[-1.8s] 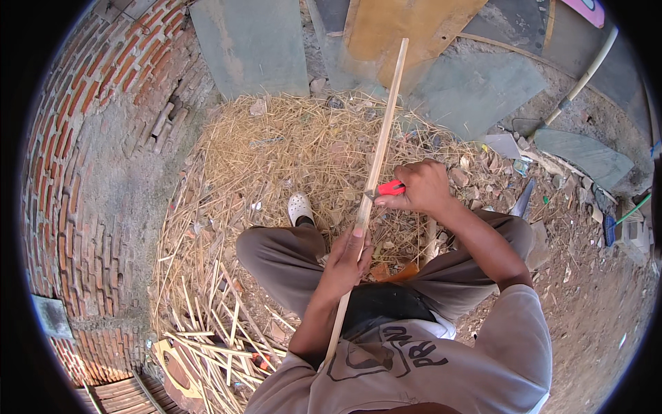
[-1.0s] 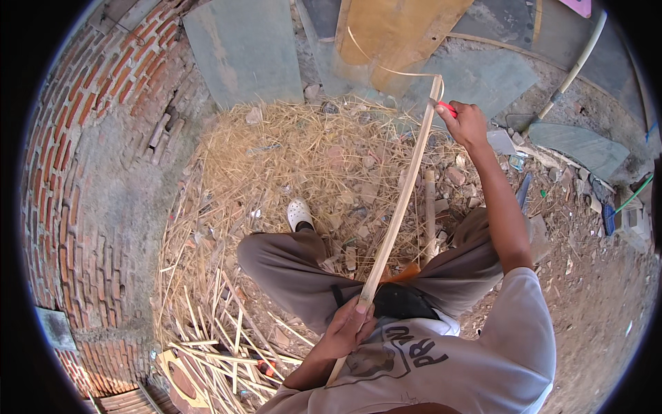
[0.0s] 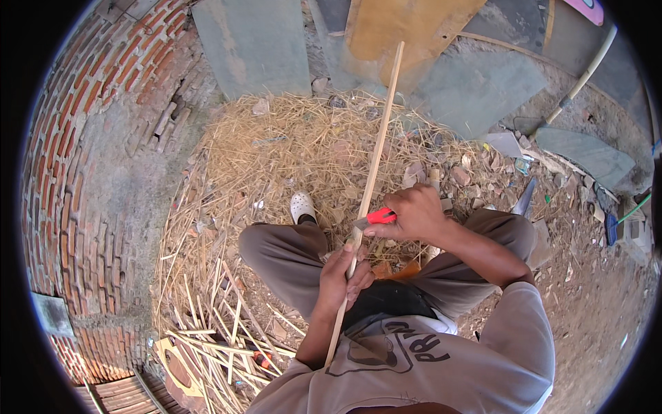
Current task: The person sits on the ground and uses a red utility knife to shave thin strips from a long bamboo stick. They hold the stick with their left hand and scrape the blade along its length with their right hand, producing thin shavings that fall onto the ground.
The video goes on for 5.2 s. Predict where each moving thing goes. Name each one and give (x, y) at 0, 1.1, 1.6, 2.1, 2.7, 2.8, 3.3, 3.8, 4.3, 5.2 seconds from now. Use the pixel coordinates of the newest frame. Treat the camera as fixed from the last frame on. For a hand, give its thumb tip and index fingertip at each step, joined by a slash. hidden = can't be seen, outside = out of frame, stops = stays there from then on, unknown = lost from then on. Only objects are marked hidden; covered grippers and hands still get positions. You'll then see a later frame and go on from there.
long bamboo stick: (366, 205) (397, 210) (362, 206) (374, 198) (374, 204) (372, 203) (399, 210) (363, 214) (375, 198) (405, 216)
red utility knife: (381, 216) (451, 90) (428, 152) (387, 213) (389, 210) (387, 206) (446, 112) (424, 141) (391, 203) (460, 103)
left hand: (347, 243)/(361, 259) (363, 294)/(367, 308) (353, 259)/(359, 267) (367, 237)/(378, 236) (369, 245)/(376, 244) (370, 245)/(377, 244) (380, 283)/(382, 285) (358, 279)/(363, 277) (369, 247)/(377, 249) (379, 304)/(378, 307)
right hand: (369, 233)/(400, 212) (437, 87)/(456, 99) (414, 154)/(432, 165) (377, 221)/(405, 203) (376, 226)/(403, 207) (377, 215)/(406, 196) (429, 113)/(448, 124) (414, 140)/(435, 152) (380, 218)/(411, 197) (450, 97)/(465, 110)

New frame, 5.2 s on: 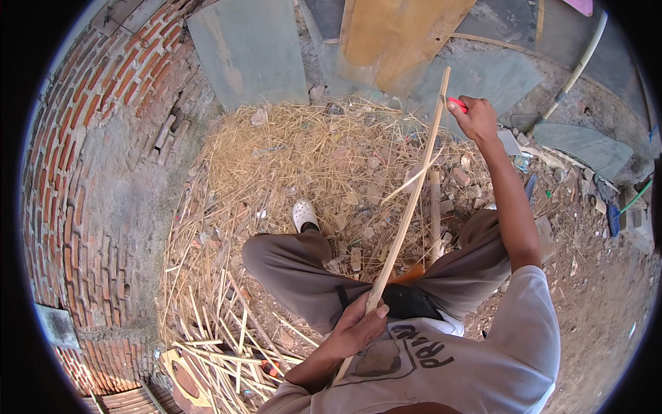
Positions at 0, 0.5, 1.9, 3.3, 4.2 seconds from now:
long bamboo stick: (407, 219) (363, 224) (389, 222) (374, 206) (419, 228)
red utility knife: (456, 105) hidden (431, 130) (405, 157) hidden
left hand: (384, 307)/(383, 310) (349, 281)/(362, 288) (382, 289)/(381, 283) (368, 256)/(377, 258) (381, 331)/(378, 326)
right hand: (446, 99)/(462, 111) (438, 127)/(451, 143) (412, 137)/(435, 144) (387, 176)/(417, 166) (463, 87)/(472, 108)

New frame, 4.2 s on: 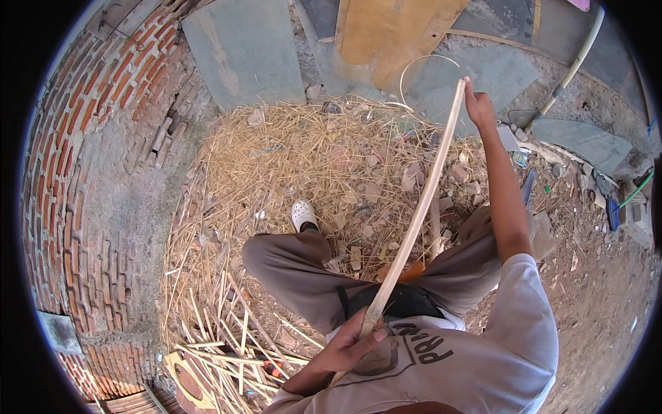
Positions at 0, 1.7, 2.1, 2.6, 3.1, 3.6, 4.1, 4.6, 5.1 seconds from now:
long bamboo stick: (415, 228) (379, 219) (407, 226) (357, 219) (364, 217) (381, 236) (357, 222) (371, 224) (412, 240)
red utility knife: hidden (417, 119) (409, 145) (395, 191) (377, 221) (410, 148) (377, 198) (390, 190) (457, 108)
left hand: (382, 331)/(378, 327) (380, 308)/(372, 301) (386, 329)/(380, 322) (363, 270)/(361, 272) (378, 264)/(364, 257) (373, 286)/(366, 280) (357, 265)/(348, 244) (367, 280)/(361, 260) (386, 313)/(383, 291)
right hand: (454, 85)/(464, 106) (403, 126)/(426, 125) (454, 76)/(466, 98) (382, 205)/(409, 196) (368, 239)/(400, 220) (394, 157)/(421, 165) (367, 214)/(396, 200) (381, 194)/(408, 189) (443, 104)/(459, 116)

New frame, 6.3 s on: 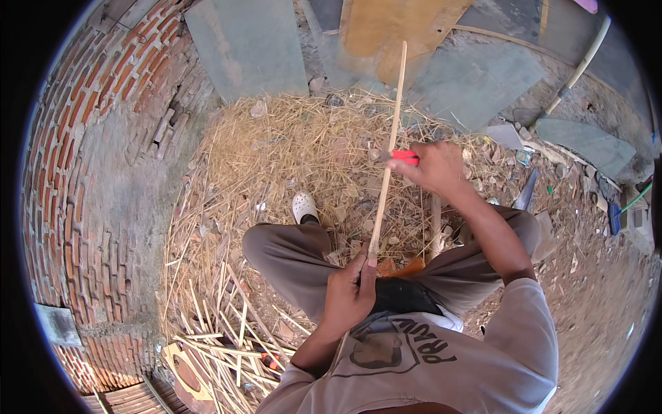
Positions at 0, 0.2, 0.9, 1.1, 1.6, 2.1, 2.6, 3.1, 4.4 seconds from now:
long bamboo stick: (383, 200) (380, 210) (374, 212) (385, 220) (404, 231) (370, 199) (377, 204) (404, 220) (368, 200)
red utility knife: (404, 157) (402, 171) (394, 183) (416, 145) (461, 88) (390, 202) (404, 151) (454, 94) (389, 191)
left hand: (372, 262)/(372, 247) (371, 270)/(373, 257) (364, 267)/(369, 274) (371, 277)/(378, 271) (369, 322)/(376, 301) (353, 242)/(373, 235) (365, 250)/(380, 239) (373, 298)/(387, 285) (359, 245)/(375, 239)
right hand: (387, 168)/(420, 164) (387, 184)/(417, 179) (380, 196)/(408, 185) (399, 153)/(426, 155) (450, 81)/(466, 102) (378, 219)/(405, 200) (388, 163)/(419, 159) (437, 92)/(457, 108) (377, 209)/(408, 189)

